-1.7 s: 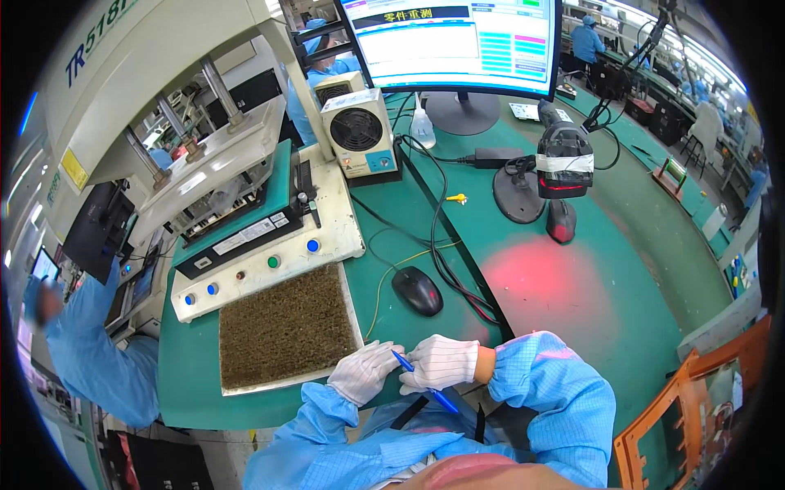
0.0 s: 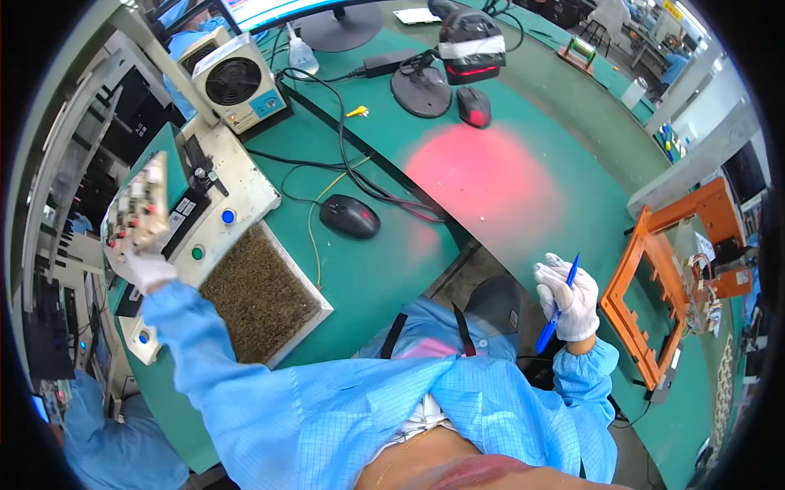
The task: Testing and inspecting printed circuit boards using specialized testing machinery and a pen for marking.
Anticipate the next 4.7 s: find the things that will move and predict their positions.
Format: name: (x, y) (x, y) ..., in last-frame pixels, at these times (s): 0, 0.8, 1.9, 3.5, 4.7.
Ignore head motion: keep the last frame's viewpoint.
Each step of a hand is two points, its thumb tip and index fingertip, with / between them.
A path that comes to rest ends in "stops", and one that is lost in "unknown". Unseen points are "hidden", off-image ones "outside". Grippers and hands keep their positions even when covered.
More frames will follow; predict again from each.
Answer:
blue marker pen: (558, 306) (567, 309) (567, 304) (529, 284) (621, 315)
beige circuit board panel: (137, 206) (477, 213) (459, 144) (451, 207) (540, 234)
left hand: (120, 247)/(114, 238) (450, 210)/(426, 184) (430, 145)/(411, 126) (428, 215)/(387, 180) (502, 274)/(467, 198)
right hand: (538, 279)/(536, 274) (546, 291)/(547, 280) (546, 283)/(547, 276) (495, 266)/(504, 271) (594, 272)/(583, 259)

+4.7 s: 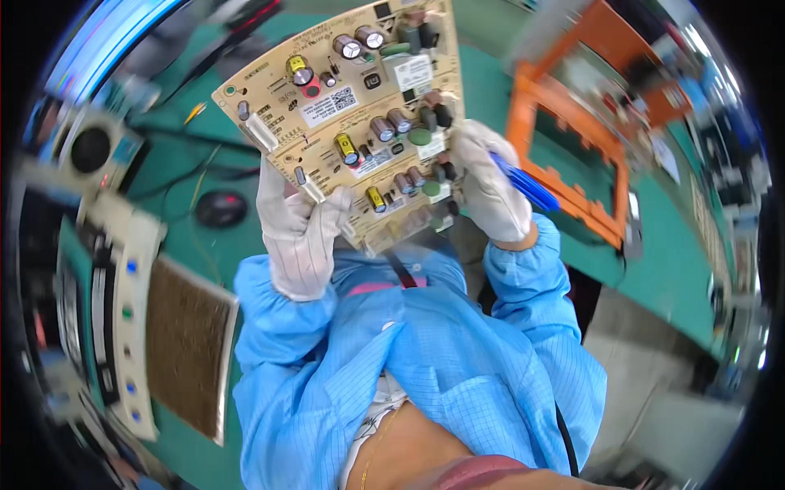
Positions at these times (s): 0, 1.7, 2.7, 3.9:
blue marker pen: (521, 180) (669, 155) (397, 22) hidden
beige circuit board panel: (362, 129) (579, 171) stops
red-handled toggle clamp of orange fixture: hidden (637, 97) (653, 81) (653, 81)
left hand: (333, 188)/(268, 133) (307, 250)/(296, 222) (272, 256)/(271, 240) (452, 197)/(443, 150)
right hand: (458, 142)/(442, 135) (706, 96)/(697, 79) (395, 13)/(385, 8) unknown

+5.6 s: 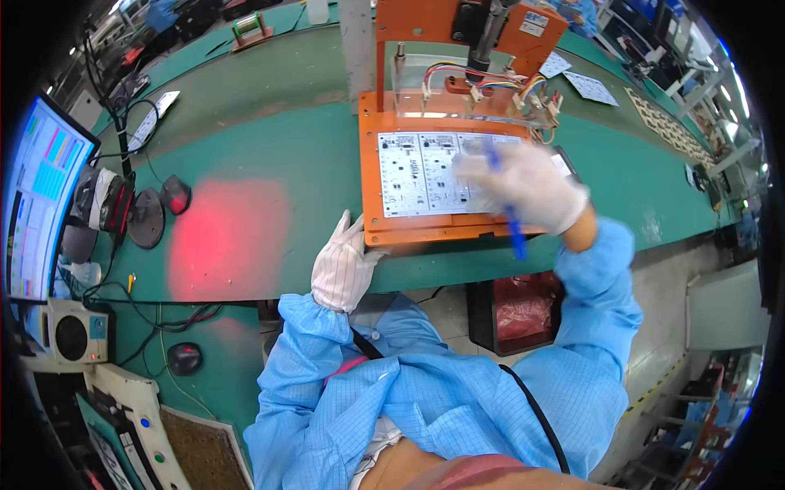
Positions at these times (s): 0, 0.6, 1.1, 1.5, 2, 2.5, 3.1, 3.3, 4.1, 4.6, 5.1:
blue marker pen: (507, 206) (636, 218) (526, 90) (598, 76) (229, 108) (161, 142) outside (126, 151) (144, 384) (146, 359) (177, 417)
beige circuit board panel: (451, 174) (642, 126) (480, 66) hidden hidden hidden hidden hidden hidden hidden hidden
beige circuit board panel: (153, 120) (153, 120) (153, 120) (153, 120) (144, 133) (137, 145) (226, 8) (130, 241) (117, 478) (111, 471) (121, 477)
left hand: (383, 250)/(381, 229) (378, 248)/(374, 225) (377, 254)/(376, 229) (388, 246)/(383, 218) (247, 377)/(239, 371) (278, 385)/(274, 379) (237, 373)/(229, 367) (202, 385)/(159, 369) outside outside outside
right hand: (496, 180)/(477, 166) (641, 178)/(648, 155) (530, 77)/(524, 69) outside (218, 100)/(221, 100) (269, 274)/(269, 263) outside (68, 160)/(95, 171) (127, 399)/(125, 386) (126, 379)/(126, 373) (167, 418)/(163, 420)

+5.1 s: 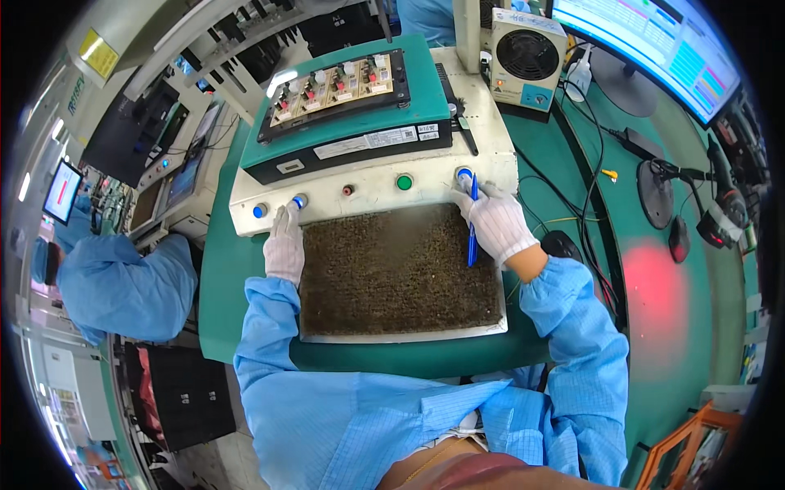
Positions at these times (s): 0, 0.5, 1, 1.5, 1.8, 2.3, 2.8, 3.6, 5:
blue marker pen: (472, 220) (462, 215) (466, 219) (475, 234) (539, 330) (492, 373) (495, 373) (497, 375) (520, 347)
left hand: (291, 226)/(289, 201) (288, 224)/(295, 197) (289, 222)/(296, 197) (279, 224)/(276, 198) (258, 294)/(240, 276) (262, 282)/(247, 272) (256, 283)/(244, 274) unknown
right hand: (468, 204)/(460, 193) (460, 209)/(456, 198) (466, 207)/(462, 200) (477, 221)/(472, 216) (530, 325)/(513, 315) (489, 376)/(476, 371) (486, 379)/(475, 373) (487, 379)/(478, 373) (511, 348)/(495, 340)

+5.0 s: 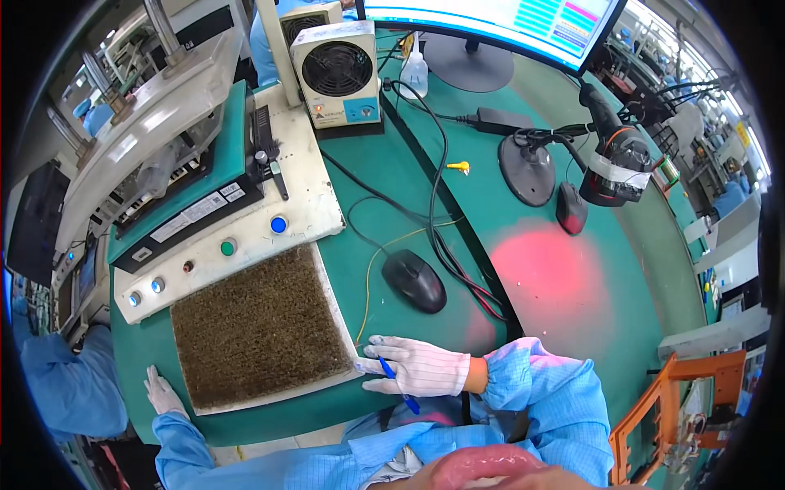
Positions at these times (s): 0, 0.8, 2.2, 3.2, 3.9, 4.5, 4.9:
blue marker pen: (396, 382) (393, 381) (396, 378) (405, 371) (544, 384) (563, 416) (577, 425)
beige circuit board panel: hidden hidden hidden (162, 158) (158, 137) (163, 209) (533, 307)
left hand: (158, 378)/(151, 368) (155, 376)/(148, 365) (158, 374)/(150, 363) (133, 227)/(134, 206) (148, 162)/(144, 150) (160, 248)/(131, 220) (536, 330)/(522, 269)
right hand: (387, 386)/(364, 382) (380, 385)/(361, 379) (385, 380)/(362, 377) (397, 372)/(373, 375) (535, 362)/(527, 357) (555, 399)/(558, 392) (578, 398)/(585, 400)

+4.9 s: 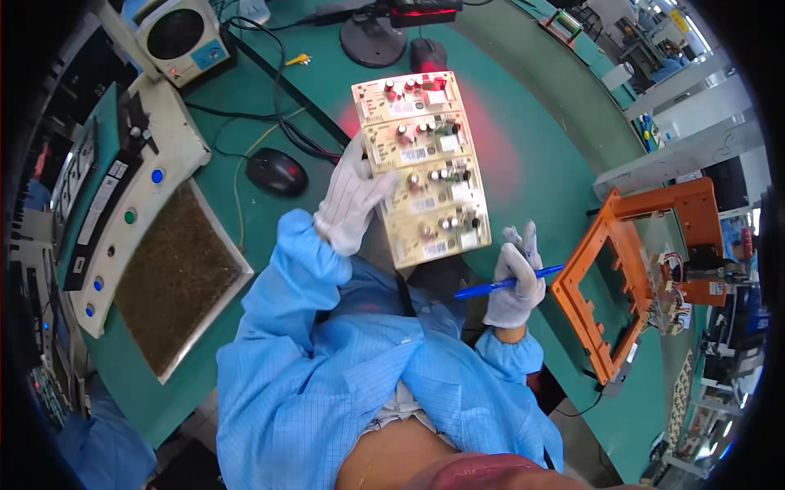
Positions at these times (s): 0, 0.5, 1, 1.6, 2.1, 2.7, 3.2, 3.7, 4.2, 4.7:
blue marker pen: (509, 282) (507, 290) (504, 285) (502, 282) (501, 279) (500, 275) (495, 277) (528, 291) (475, 270) (495, 218)
beige circuit board panel: (421, 167) (434, 189) (433, 188) (423, 133) (416, 101) (405, 69) (387, 73) (398, 119) (405, 179) (411, 201)
left hand: (396, 173)/(377, 124) (414, 186)/(401, 145) (414, 186)/(403, 144) (403, 126)/(392, 93) (392, 96)/(377, 66) (388, 73)/(373, 39) (371, 73)/(355, 50) (373, 116)/(362, 83) (395, 190)/(367, 130) (401, 232)/(376, 155)
right hand: (502, 251)/(506, 249) (503, 261)/(504, 254) (496, 255)/(501, 249) (492, 253)/(497, 246) (492, 253)/(495, 244) (495, 250)/(494, 241) (491, 249)/(488, 241) (513, 263)/(518, 256) (444, 240)/(443, 244) (463, 184)/(445, 187)

